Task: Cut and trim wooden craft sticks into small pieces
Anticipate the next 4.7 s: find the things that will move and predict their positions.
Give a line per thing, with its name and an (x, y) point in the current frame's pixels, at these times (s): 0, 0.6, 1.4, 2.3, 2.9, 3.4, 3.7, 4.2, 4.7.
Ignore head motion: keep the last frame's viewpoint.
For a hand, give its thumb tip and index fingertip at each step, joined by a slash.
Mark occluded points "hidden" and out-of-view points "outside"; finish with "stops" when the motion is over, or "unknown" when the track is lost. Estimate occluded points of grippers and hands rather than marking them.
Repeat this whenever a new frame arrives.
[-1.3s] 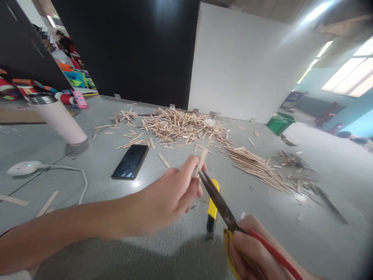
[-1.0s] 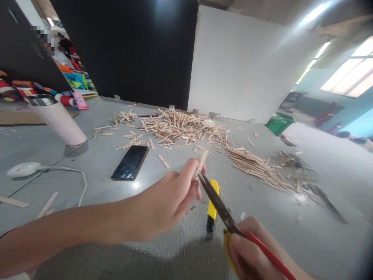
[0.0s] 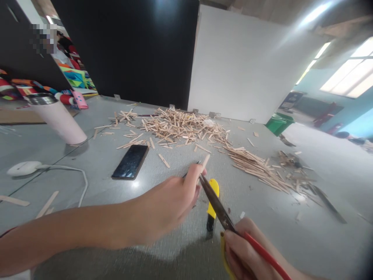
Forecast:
red and yellow handled scissors: (229, 226) (230, 223) (227, 220) (231, 219) (228, 220) (220, 221) (219, 220) (223, 217) (223, 217)
wooden craft stick: (203, 166) (201, 166) (201, 166) (199, 166) (194, 174) (193, 174) (194, 174) (196, 168) (197, 168)
left hand: (194, 194)/(204, 177) (195, 183)/(200, 182) (204, 180)/(208, 175) (204, 183)/(202, 182) (204, 158)/(202, 175) (203, 163)/(202, 179) (205, 163)/(202, 179) (203, 165)/(198, 179) (203, 168)/(197, 184)
right hand: (223, 230)/(229, 252) (223, 225)/(245, 262) (228, 222)/(231, 258) (218, 217)/(246, 266) (215, 220)/(243, 261) (212, 224)/(229, 259) (211, 219)/(231, 267) (210, 218)/(241, 264) (212, 218)/(243, 264)

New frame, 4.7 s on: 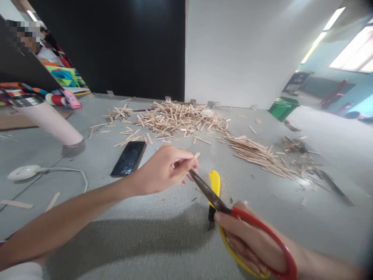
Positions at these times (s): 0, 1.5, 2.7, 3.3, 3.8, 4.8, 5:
left hand: (200, 161)/(194, 177) (199, 168)/(202, 160) (199, 180)/(203, 168) (200, 180)/(204, 169) (196, 176)/(198, 173) (200, 172)/(199, 165) (199, 172)/(199, 165)
right hand: (212, 211)/(245, 254) (222, 204)/(232, 252) (224, 222)/(234, 247) (217, 216)/(236, 251) (213, 214)/(245, 251) (224, 201)/(240, 249) (222, 208)/(239, 255)

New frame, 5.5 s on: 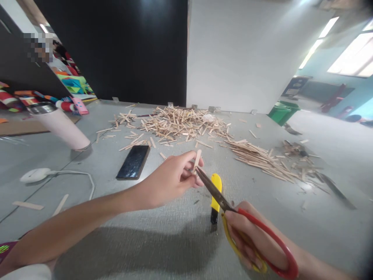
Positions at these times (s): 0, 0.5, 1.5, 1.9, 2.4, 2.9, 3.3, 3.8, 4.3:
red and yellow handled scissors: (227, 208) (225, 209) (228, 204) (229, 204) (229, 204) (233, 207) (233, 204) (229, 197) (225, 199)
wooden craft stick: (196, 163) (198, 164) (197, 162) (194, 159) (198, 156) (202, 161) (204, 163) (203, 161) (200, 164)
left hand: (202, 176)/(202, 171) (205, 176)/(203, 173) (200, 174)/(200, 172) (197, 161)/(201, 166) (197, 157)/(195, 171) (201, 168)/(194, 179) (203, 169)/(200, 179) (200, 167)/(192, 173) (195, 169)/(195, 177)
right hand: (220, 208)/(245, 250) (215, 210)/(240, 251) (231, 199)/(250, 241) (232, 193)/(236, 246) (232, 194)/(233, 245) (234, 195)/(247, 252) (233, 194)/(255, 242) (227, 193)/(249, 231) (221, 197)/(242, 237)

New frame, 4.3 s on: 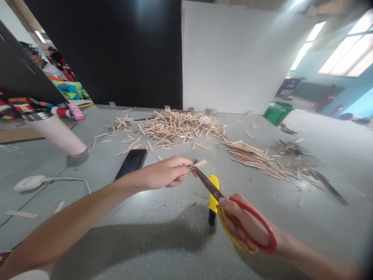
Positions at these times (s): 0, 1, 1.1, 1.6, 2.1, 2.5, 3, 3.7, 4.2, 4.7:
red and yellow handled scissors: (221, 199) (228, 202) (229, 203) (230, 203) (227, 200) (222, 196) (228, 186) (232, 204) (238, 215) (234, 214)
wooden craft stick: (196, 166) (198, 163) (198, 163) (200, 162) (198, 162) (197, 164) (193, 156) (200, 161) (196, 160) (197, 160)
left hand: (192, 170)/(191, 178) (193, 169)/(191, 180) (193, 169)/(192, 180) (193, 167)/(188, 178) (192, 167)/(185, 178) (191, 168)/(185, 178) (186, 160)/(193, 168) (193, 163)/(202, 168) (196, 169)/(200, 165) (195, 170)/(200, 166)
right hand: (217, 198)/(239, 237) (231, 190)/(236, 242) (231, 190)/(238, 241) (227, 194)/(245, 239) (225, 193)/(245, 232) (220, 191)/(240, 225) (231, 179)/(233, 218) (232, 197)/(246, 241) (244, 216)/(249, 260) (237, 214)/(247, 260)

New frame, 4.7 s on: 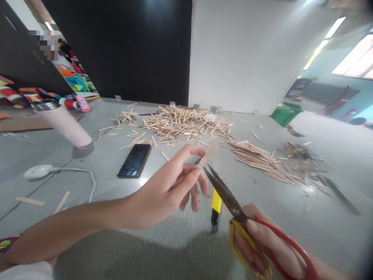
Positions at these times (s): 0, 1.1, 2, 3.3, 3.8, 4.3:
red and yellow handled scissors: (241, 217) (239, 218) (236, 220) (232, 225) hidden hidden
wooden craft stick: (205, 159) (202, 165) (204, 168) (189, 172) (191, 172) (195, 169)
left hand: (203, 169)/(207, 165) (201, 168)/(205, 166) (202, 168)/(209, 169) (196, 169)/(191, 182) (200, 168)/(195, 182) (205, 163)/(210, 182)
right hand: (245, 218)/(252, 264) (243, 218)/(249, 257) (232, 221)/(244, 251) (231, 230)/(247, 261) unknown

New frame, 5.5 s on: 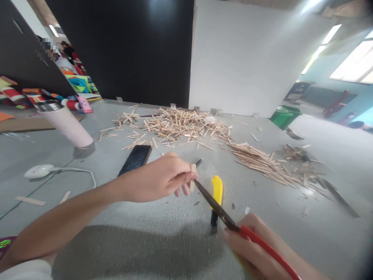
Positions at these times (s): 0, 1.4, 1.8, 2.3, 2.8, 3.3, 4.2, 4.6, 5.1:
red and yellow handled scissors: (231, 225) (224, 220) (224, 214) (226, 205) (222, 205) (223, 209) (220, 211) (222, 215) (224, 220)
wooden craft stick: (193, 177) (195, 177) (191, 177) (194, 166) (192, 164) (192, 162) (194, 170) (194, 172) (192, 176)
left hand: (201, 174)/(194, 192) (203, 169)/(193, 190) (199, 174)/(186, 192) (202, 157)/(197, 174) (198, 154)/(196, 172) (201, 159)/(200, 176) (203, 161)/(197, 181) (201, 163)/(197, 184) (197, 171)/(189, 191)
right hand: (224, 229)/(247, 254) (217, 218)/(243, 267) (218, 215)/(247, 259) (226, 200)/(240, 249) (220, 203)/(235, 251) (217, 212)/(243, 259) (211, 212)/(229, 238) (215, 214)/(235, 247) (213, 222)/(240, 253)

